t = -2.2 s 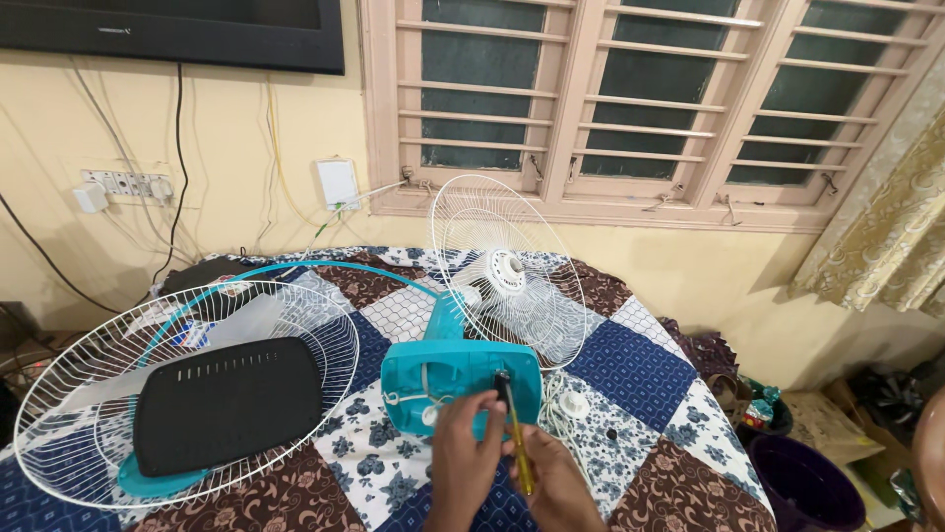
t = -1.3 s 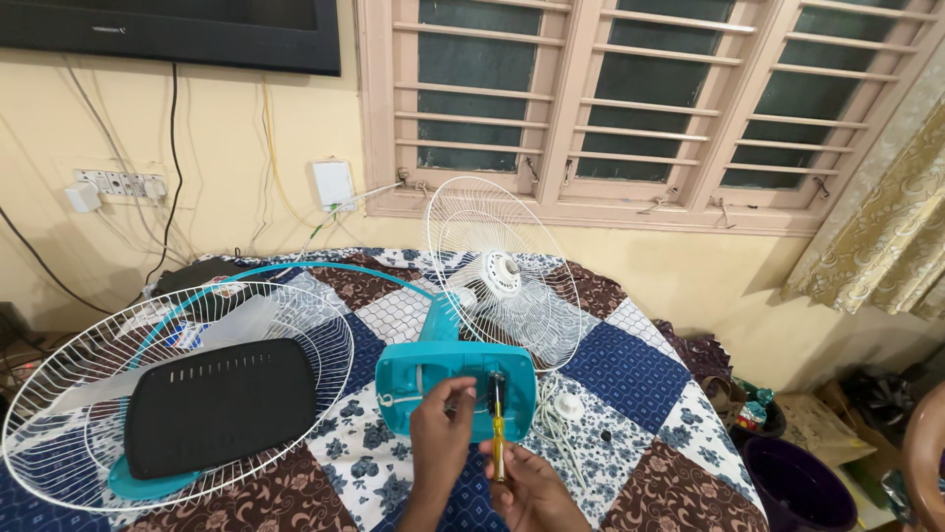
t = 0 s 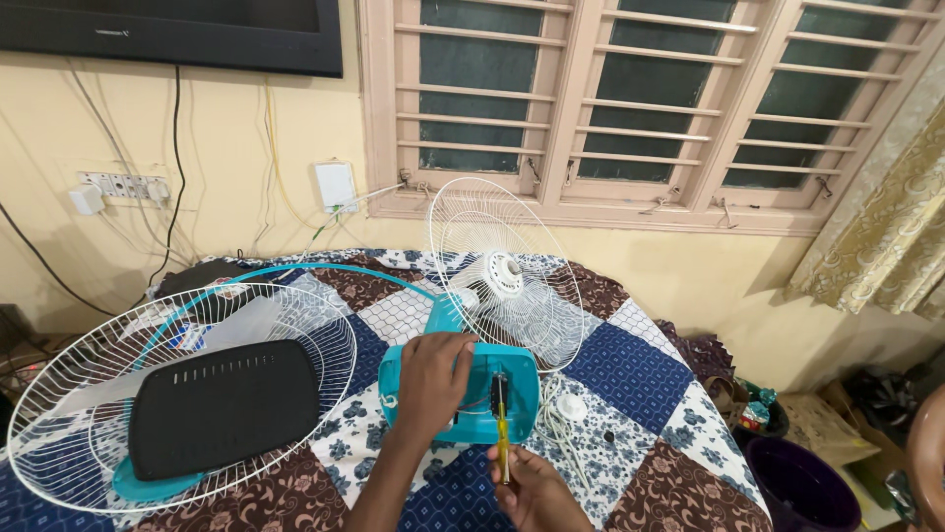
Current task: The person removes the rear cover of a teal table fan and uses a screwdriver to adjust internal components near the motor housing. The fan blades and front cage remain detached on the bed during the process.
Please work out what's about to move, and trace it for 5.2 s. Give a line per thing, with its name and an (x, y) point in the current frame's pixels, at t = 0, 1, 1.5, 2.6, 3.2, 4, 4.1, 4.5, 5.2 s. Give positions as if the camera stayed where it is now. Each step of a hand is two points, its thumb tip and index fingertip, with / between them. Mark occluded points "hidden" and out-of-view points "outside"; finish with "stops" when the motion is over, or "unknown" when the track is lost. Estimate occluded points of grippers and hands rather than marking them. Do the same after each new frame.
yellow-handled screwdriver: (502, 434) (508, 428) (544, 426) (503, 433) (506, 430) (512, 421) (513, 422) (527, 429) (504, 433)
left hand: (469, 346)/(475, 341) (468, 348)/(473, 336) (467, 400)/(463, 377) (470, 336)/(467, 321) (460, 339)/(458, 344) (455, 341)/(457, 338) (451, 343)/(455, 331) (467, 387)/(471, 363) (470, 333)/(457, 351)
right hand: (512, 455)/(493, 456) (506, 452)/(510, 450) (558, 436)/(528, 434) (515, 444)/(486, 437) (517, 438)/(490, 435) (512, 443)/(522, 408) (511, 438)/(520, 404) (536, 434)/(507, 432) (513, 428)/(489, 431)

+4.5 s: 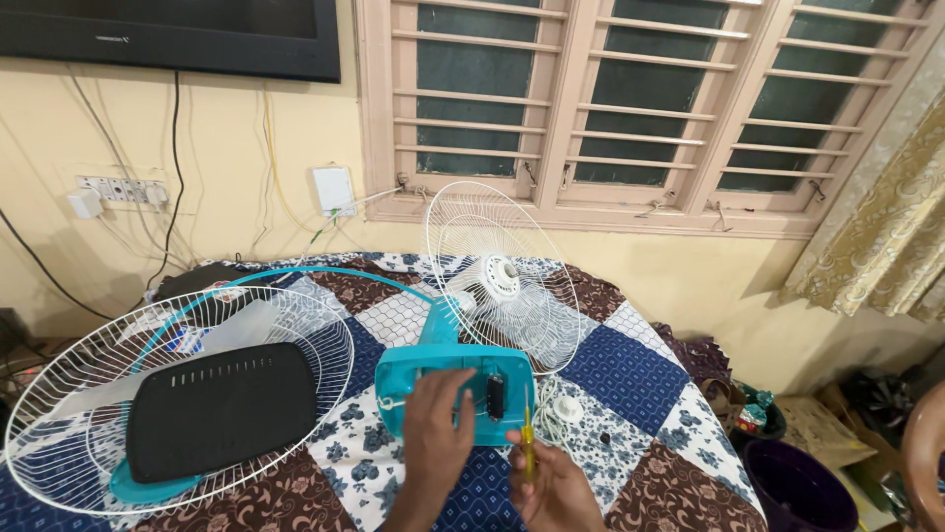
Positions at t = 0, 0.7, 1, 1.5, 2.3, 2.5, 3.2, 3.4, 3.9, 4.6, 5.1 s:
yellow-handled screwdriver: (527, 434) (505, 439) (503, 434) (500, 429) (512, 424) (515, 422) (512, 443) (505, 445) (502, 436) stops
left hand: (467, 393)/(471, 369) (470, 339)/(457, 357) (470, 343)/(459, 354) (469, 343)/(461, 354) (464, 343)/(458, 355) (465, 344)/(458, 352) (464, 410)/(458, 382) (471, 405)/(465, 381) (483, 401)/(485, 378) (472, 394)/(474, 379) (447, 348)/(449, 330)
right hand: (536, 439)/(508, 437) (514, 434)/(490, 437) (512, 429)/(489, 434) (507, 428)/(491, 429) (505, 430)/(507, 426) (509, 423)/(515, 415) (513, 439)/(496, 439) (507, 439)/(489, 428) stops

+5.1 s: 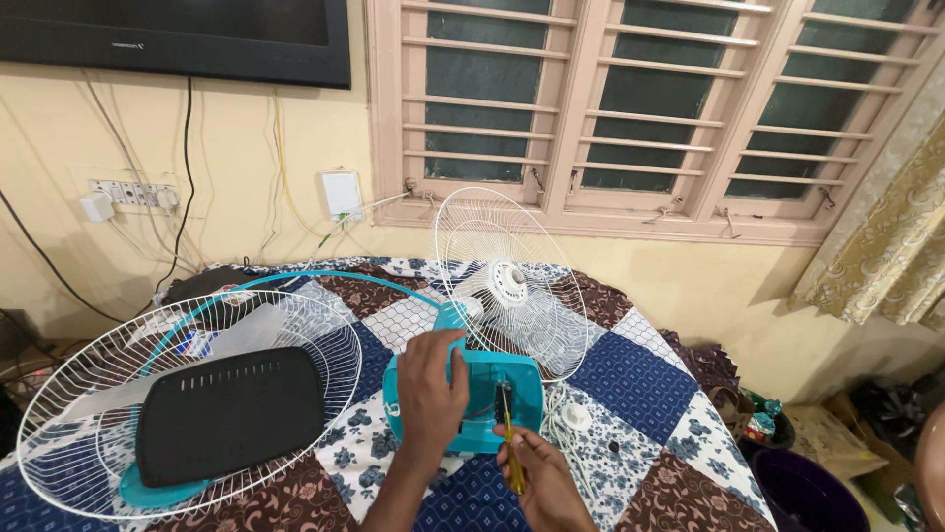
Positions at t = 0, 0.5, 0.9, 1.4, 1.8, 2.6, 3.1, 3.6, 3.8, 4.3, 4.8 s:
yellow-handled screwdriver: (511, 440) (510, 440) (517, 429) (527, 442) (526, 435) (517, 429) (526, 425) (542, 427) (569, 446) (554, 462) (524, 440)
left hand: (458, 351)/(460, 333) (465, 350)/(469, 351) (467, 354)/(470, 352) (467, 360)/(471, 349) (495, 386)/(483, 328) (492, 384)/(481, 360) (488, 382)/(480, 360) (482, 388)/(473, 340) (485, 402)/(475, 374) (513, 393)/(505, 392) (474, 346)/(468, 333)
right hand: (517, 438)/(495, 434) (517, 433)/(496, 432) (522, 431)/(515, 419) (536, 430)/(512, 432) (532, 435)/(512, 431) (523, 432)/(510, 427) (521, 424)/(527, 411) (536, 433)/(541, 419) (576, 431)/(559, 428) (558, 450)/(545, 447) (535, 436)/(511, 437)

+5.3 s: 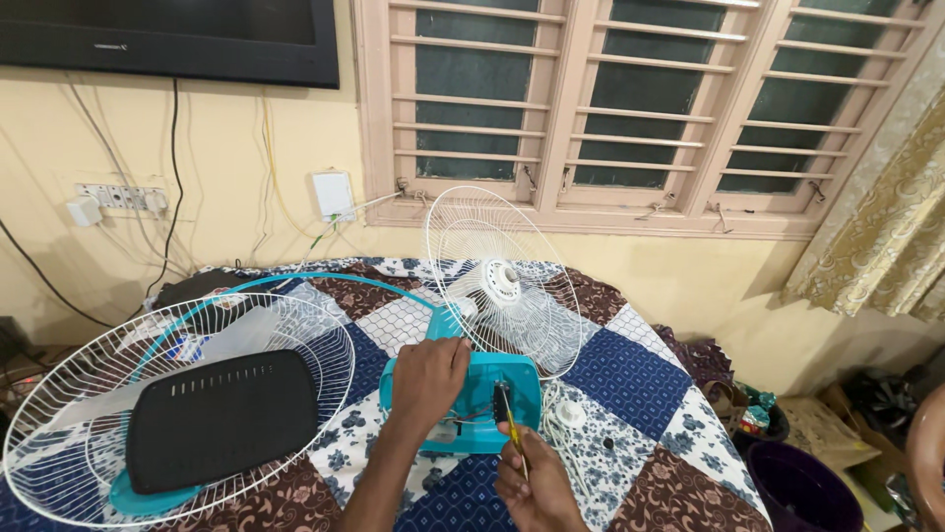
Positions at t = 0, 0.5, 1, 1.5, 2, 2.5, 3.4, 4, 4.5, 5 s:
yellow-handled screwdriver: (514, 434) (512, 431) (513, 424) (514, 413) (535, 456) (519, 439) (519, 436) (512, 414) (546, 433) (520, 446)
left hand: (468, 342)/(457, 362) (464, 344)/(456, 363) (463, 345)/(456, 363) (463, 344)/(457, 362) (466, 350)/(462, 327) (484, 382)/(494, 333) (485, 384)/(489, 350) (477, 379)/(488, 346) (475, 393)/(468, 334) (485, 344)/(478, 317)
right hand: (526, 429)/(502, 430) (522, 428)/(503, 426) (518, 422)/(504, 420) (513, 422)/(517, 413) (543, 438)/(520, 440) (523, 426)/(502, 425) (524, 421)/(501, 418) (517, 443)/(510, 402) (540, 418)/(530, 411) (532, 432)/(507, 434)

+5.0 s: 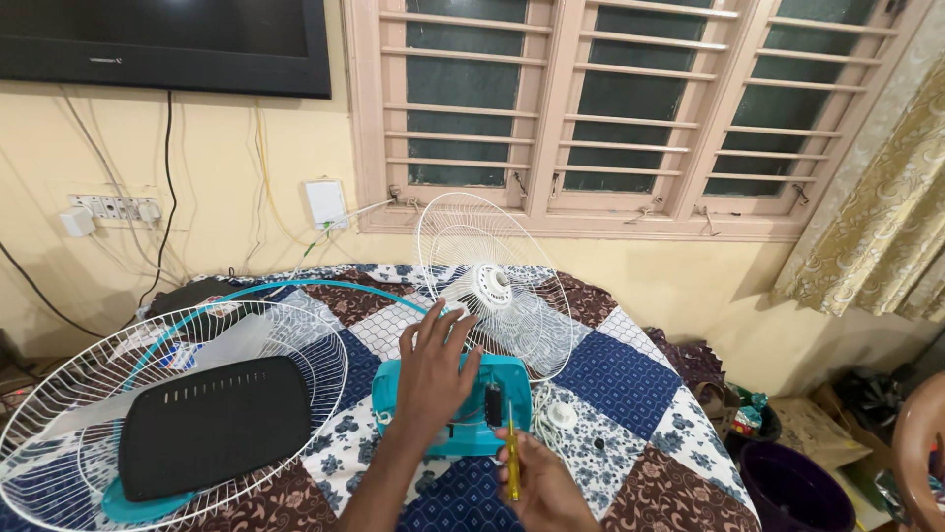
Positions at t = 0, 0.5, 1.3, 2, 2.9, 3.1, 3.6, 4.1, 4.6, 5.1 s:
yellow-handled screwdriver: (512, 451) (508, 440) (506, 438) (511, 429) (516, 443) (513, 446) (506, 446) (506, 444) (504, 430) (498, 421)
left hand: (476, 350)/(469, 323) (475, 357)/(460, 369) (475, 354)/(460, 368) (473, 354)/(463, 364) (475, 424)/(470, 393) (483, 412)/(478, 387) (489, 395)/(484, 390) (484, 400)/(483, 390) (467, 403)/(466, 384) (446, 395)/(448, 380)
right hand: (524, 437)/(499, 440) (516, 428)/(493, 432) (515, 428)/(491, 433) (505, 429)/(509, 414) (523, 434)/(507, 432) (522, 435)/(496, 440) (518, 435)/(491, 442) (516, 432)/(490, 438) (509, 426)/(503, 423) (496, 444)/(497, 416)

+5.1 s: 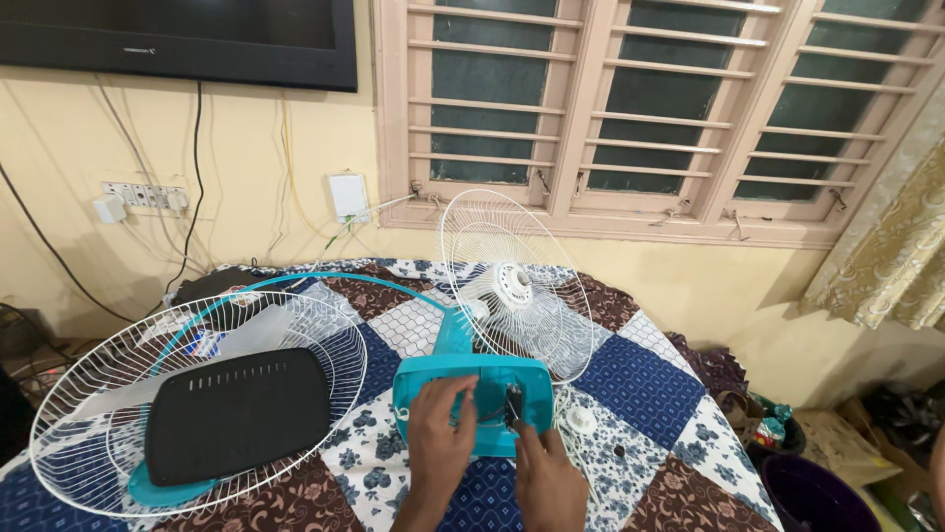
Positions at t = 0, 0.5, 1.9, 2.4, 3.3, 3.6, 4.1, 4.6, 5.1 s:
yellow-handled screwdriver: (520, 423) (535, 447) (518, 444) (525, 436) (533, 436) (530, 446) (526, 446) (524, 432) (524, 426)
left hand: (469, 395)/(471, 380) (508, 400)/(503, 348) (496, 394)/(498, 352) (498, 394)/(500, 348) (510, 407)/(506, 389) (512, 393)/(508, 387) (507, 401)/(507, 387) (487, 344)/(481, 332) (480, 349)/(473, 369)
right hand: (518, 446)/(519, 418) (534, 438)/(525, 430) (527, 428)/(504, 438) (514, 444)/(527, 442) (536, 440)/(522, 434) (536, 439)/(518, 438) (533, 432)/(515, 435) (513, 429)/(520, 436) (520, 441)/(530, 425)

